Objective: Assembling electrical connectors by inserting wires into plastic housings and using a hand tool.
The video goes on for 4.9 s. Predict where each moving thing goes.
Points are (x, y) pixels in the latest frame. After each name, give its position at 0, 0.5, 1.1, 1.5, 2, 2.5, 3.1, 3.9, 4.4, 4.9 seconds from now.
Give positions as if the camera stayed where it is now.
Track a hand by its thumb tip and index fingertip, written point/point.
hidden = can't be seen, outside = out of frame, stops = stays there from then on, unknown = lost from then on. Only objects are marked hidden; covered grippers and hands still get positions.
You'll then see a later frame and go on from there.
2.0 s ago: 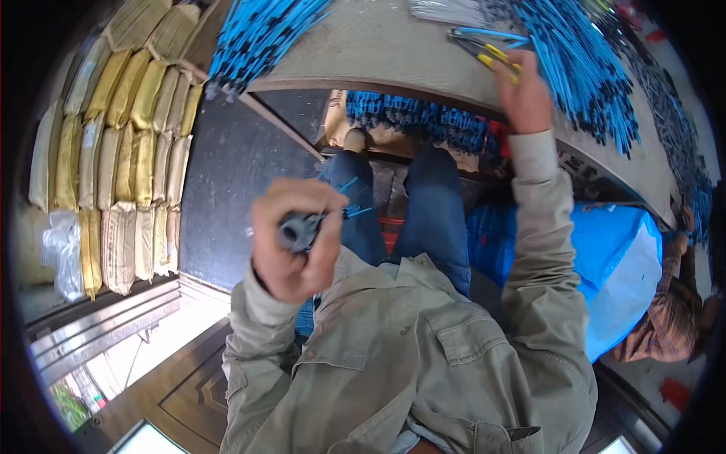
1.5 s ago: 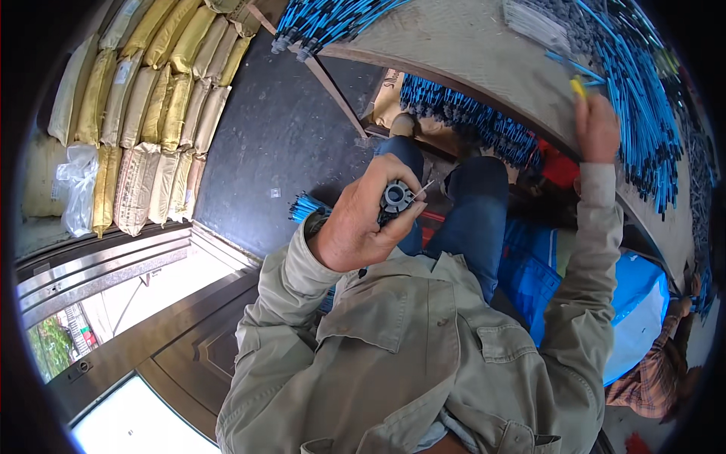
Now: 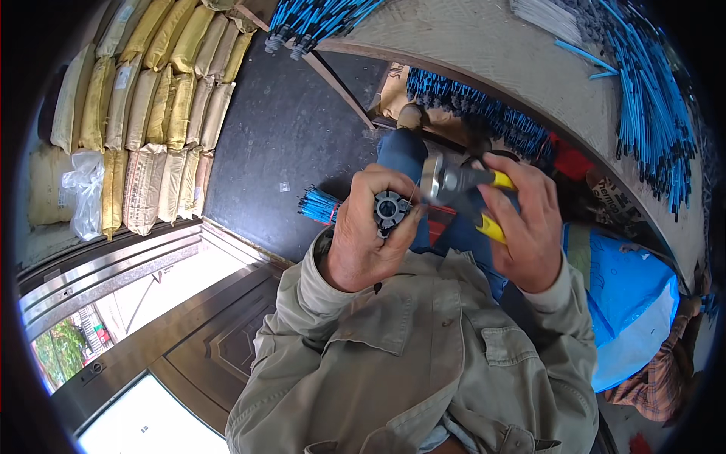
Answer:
yellow-handled end-cutting pliers: (479, 196) (496, 208) (488, 176) (494, 168) (492, 171) (500, 200) (489, 241) (476, 259) (483, 223) (450, 144)
bundle of blue ribs wired to a grey hub: (388, 212) (395, 214) (389, 200) (392, 193) (393, 191) (396, 211) (396, 230) (386, 239) (390, 228) (369, 210)
left hand: (417, 211)/(404, 186) (407, 216)/(410, 189) (408, 203)/(400, 180) (409, 198)/(401, 174) (408, 198)/(401, 173) (410, 214)/(405, 181) (428, 288)/(436, 212) (407, 293)/(433, 227) (432, 270)/(429, 205) (409, 258)/(396, 161)
right hand: (491, 206)/(485, 183) (527, 202)/(520, 175) (487, 139)/(495, 137) (488, 128)/(503, 132) (486, 126)/(496, 130) (517, 208)/(527, 176) (504, 260)/(510, 206) (529, 303)/(486, 251) (512, 231)/(508, 206) (432, 190)/(431, 170)

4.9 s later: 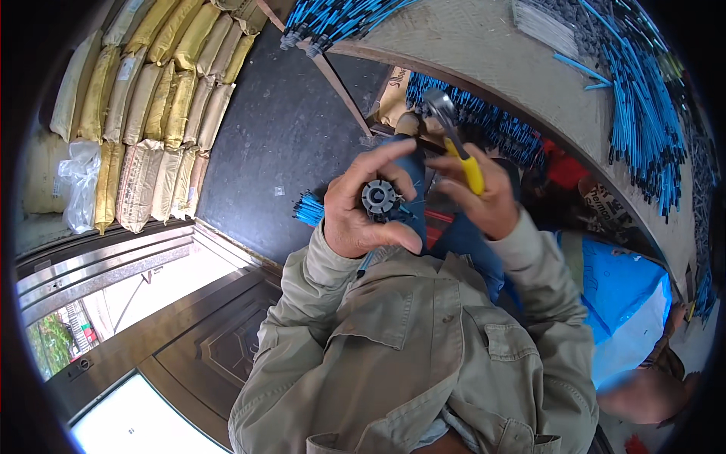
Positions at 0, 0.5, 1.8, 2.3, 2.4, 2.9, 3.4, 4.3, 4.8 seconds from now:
yellow-handled end-cutting pliers: (456, 145) (493, 180) (461, 195) (464, 255) (465, 258) (469, 255) (468, 241) (462, 209) (442, 201)
bundle of blue ribs wired to a grey hub: (382, 202) (436, 227) (359, 215) (381, 244) (377, 243) (384, 235) (383, 217) (384, 208) (370, 196)
left hand: (421, 248)/(408, 157) (475, 234)/(483, 194) (407, 217)/(395, 202) (413, 285)/(426, 219) (406, 295)/(427, 229) (408, 286)/(427, 222) (416, 272)/(426, 205) (427, 250)/(414, 185) (418, 227)/(400, 177)
right hand: (439, 189)/(438, 169) (464, 219)/(458, 203) (471, 162)/(480, 158) (510, 301)/(488, 266) (514, 291)/(477, 265) (510, 279)/(483, 246) (517, 284)/(495, 234) (475, 228)/(484, 207) (451, 220)/(463, 202)

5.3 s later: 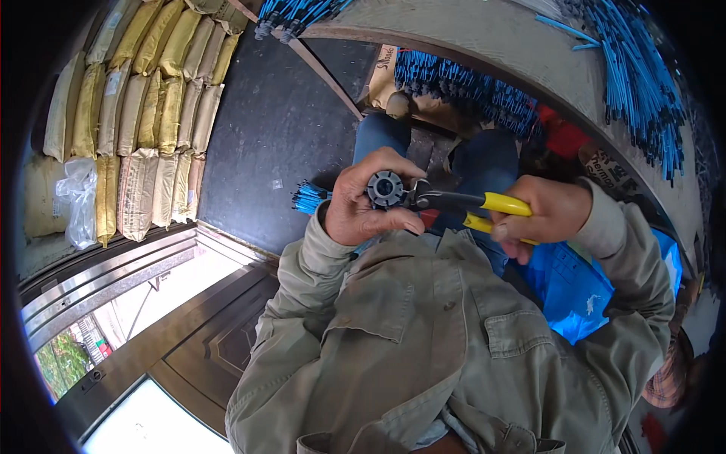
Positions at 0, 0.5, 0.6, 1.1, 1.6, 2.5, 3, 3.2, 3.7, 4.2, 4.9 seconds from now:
yellow-handled end-cutting pliers: (476, 210) (472, 192) (471, 191) (446, 198) (448, 194) (445, 208) (463, 198) (484, 201) (484, 174) (523, 42) (515, 38)
bundle of blue ribs wired to a grey hub: (387, 192) (376, 182) (368, 187) (369, 191) (370, 186) (366, 192) (371, 190) (383, 198) (385, 180) (294, 180) (387, 188)
left hand: (420, 247)/(417, 176) (413, 230)/(405, 166) (407, 231)/(398, 168) (391, 241)/(384, 172) (385, 235)/(375, 165) (394, 246)/(383, 178) (375, 221)/(383, 157) (385, 237)/(397, 166) (413, 217)/(414, 154) (235, 159)/(256, 119) (299, 164)/(325, 147)
right hand: (495, 246)/(499, 239) (478, 217)/(490, 196) (485, 226)/(491, 208) (455, 226)/(458, 204) (444, 214)/(450, 198) (458, 235)/(458, 212) (473, 227)/(473, 208) (503, 226)/(505, 206) (518, 202)/(511, 177) (536, 55)/(542, 38) (379, 191)/(368, 133)

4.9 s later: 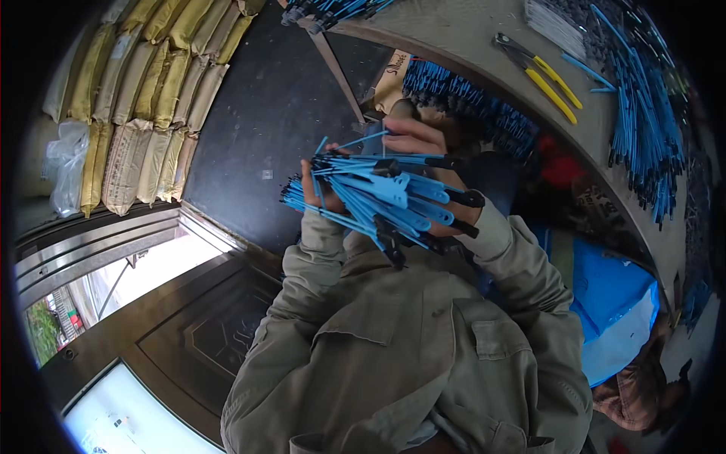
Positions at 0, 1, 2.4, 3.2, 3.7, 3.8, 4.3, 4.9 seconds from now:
bundle of blue ribs wired to a grey hub: (383, 197) (377, 175) (400, 178) (396, 235) (392, 202) (388, 196) (384, 188) (379, 192)
left hand: (297, 161)/(327, 148) (355, 163)/(365, 138) (325, 133)/(383, 156) (368, 243)/(374, 230) (378, 219)/(384, 190) (371, 215)/(382, 185) (360, 207)/(373, 179) (353, 208)/(364, 179)
right hand: (386, 206)/(385, 146) (380, 153)/(373, 144) (416, 169)/(420, 142) (412, 250)/(413, 221) (405, 215)/(411, 175) (408, 214)/(408, 159) outside outside

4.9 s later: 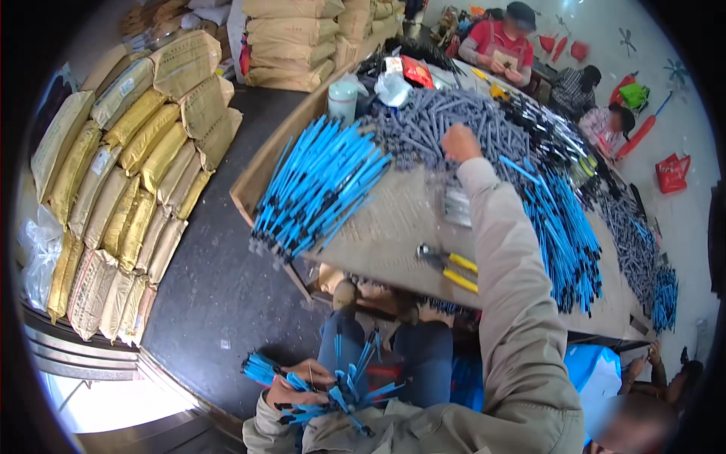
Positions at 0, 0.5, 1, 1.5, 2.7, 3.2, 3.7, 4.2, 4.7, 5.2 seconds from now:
bundle of blue ribs wired to a grey hub: (344, 392) (343, 401) (361, 419) (364, 426) (372, 431) (367, 435) (364, 436) (369, 439) (377, 451) (374, 449)
grey plastic tube with notched end: hidden hidden (378, 354) (367, 415) (371, 418) (368, 422) (365, 423) (370, 428) (376, 440) (373, 436)
left hand: (326, 404)/(331, 383) (326, 415)/(332, 396) (354, 422)/(361, 406) (357, 428)/(362, 410) (365, 433)/(358, 420) (361, 434)/(351, 422) (355, 433)/(360, 412) (360, 439)/(364, 415) (345, 426)/(355, 416) (353, 442)/(353, 434)
right hand: (449, 139)/(450, 144) (428, 147)/(430, 147) (383, 369)/(371, 318) (395, 414)/(363, 381) (380, 419)/(371, 408) (376, 424)/(369, 414) (367, 437)/(372, 406) (373, 440)/(374, 412) (384, 451)/(378, 429) (381, 450)/(377, 428)

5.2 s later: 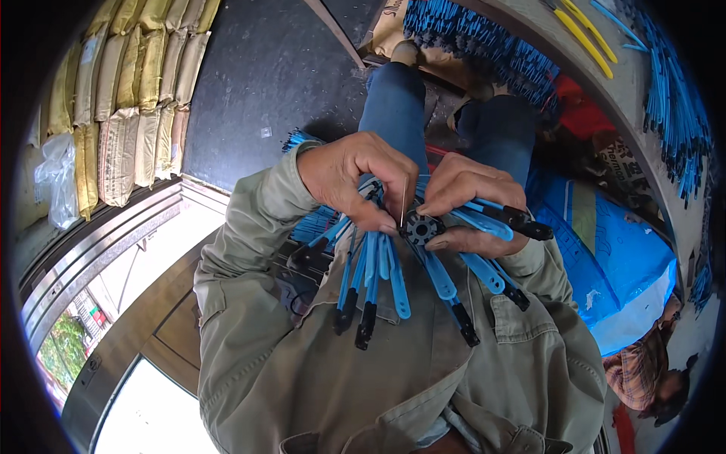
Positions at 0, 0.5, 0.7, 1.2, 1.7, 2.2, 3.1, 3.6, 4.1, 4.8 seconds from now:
yellow-handled end-cutting pliers: (573, 17) (573, 17) (573, 17) (573, 17) (573, 17) (573, 17) (573, 17) (573, 17) (573, 17) (590, 130)
bundle of blue ribs wired to a grey hub: (420, 252) (414, 254) (415, 242) (407, 175) (404, 145) (423, 155) (391, 225) (400, 221) (418, 187) (396, 165)
grey plastic tube with notched end: (421, 228) (413, 236) (413, 223) (407, 168) (406, 146) (424, 164) (385, 221) (397, 221) (413, 191) (391, 173)
left hand: (388, 235)/(390, 220) (382, 244)/(385, 217) (392, 213)/(395, 202) (336, 99)/(349, 101) (396, 178)/(380, 131) (408, 184)/(413, 138) (409, 239)/(402, 199) (420, 234)/(412, 196) (432, 198)/(423, 174) (427, 202)/(424, 170)
right hand: (430, 256)/(429, 214) (422, 260)/(421, 219) (428, 247)/(425, 204) (418, 201)/(412, 163) (405, 162)/(423, 133) (415, 191)/(440, 156) (407, 228)/(403, 215) (413, 222)/(418, 210) (455, 165)/(453, 151) (568, 134)/(561, 110)

